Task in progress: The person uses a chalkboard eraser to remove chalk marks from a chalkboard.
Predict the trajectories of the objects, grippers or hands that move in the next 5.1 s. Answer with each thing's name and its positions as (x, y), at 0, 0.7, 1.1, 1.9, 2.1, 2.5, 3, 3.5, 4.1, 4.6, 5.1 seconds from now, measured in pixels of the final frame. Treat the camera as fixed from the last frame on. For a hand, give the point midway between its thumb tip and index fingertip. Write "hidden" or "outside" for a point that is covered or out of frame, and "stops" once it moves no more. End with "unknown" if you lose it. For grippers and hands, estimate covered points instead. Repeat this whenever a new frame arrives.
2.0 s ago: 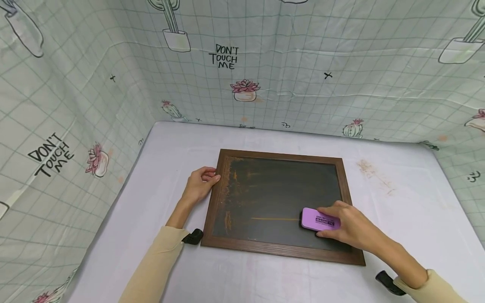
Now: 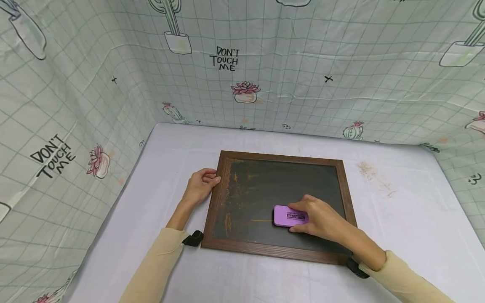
purple chalkboard eraser: (291, 216) (277, 216) (269, 217) (265, 217) (268, 217) (276, 219) (289, 220) (303, 222) (319, 224) (322, 222) (324, 215)
right hand: (290, 217) (277, 216) (269, 216) (265, 217) (268, 217) (277, 218) (289, 220) (302, 222) (317, 225) (318, 222) (321, 214)

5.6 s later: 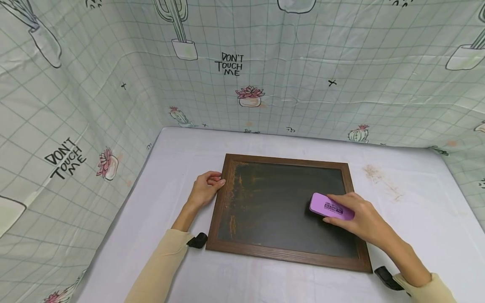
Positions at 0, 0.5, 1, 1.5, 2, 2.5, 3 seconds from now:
purple chalkboard eraser: (331, 208) (337, 197) (346, 188) (357, 181) (372, 176) (382, 174) (386, 175)
right hand: (328, 208) (333, 198) (342, 189) (353, 182) (369, 175) (378, 171) (384, 173)

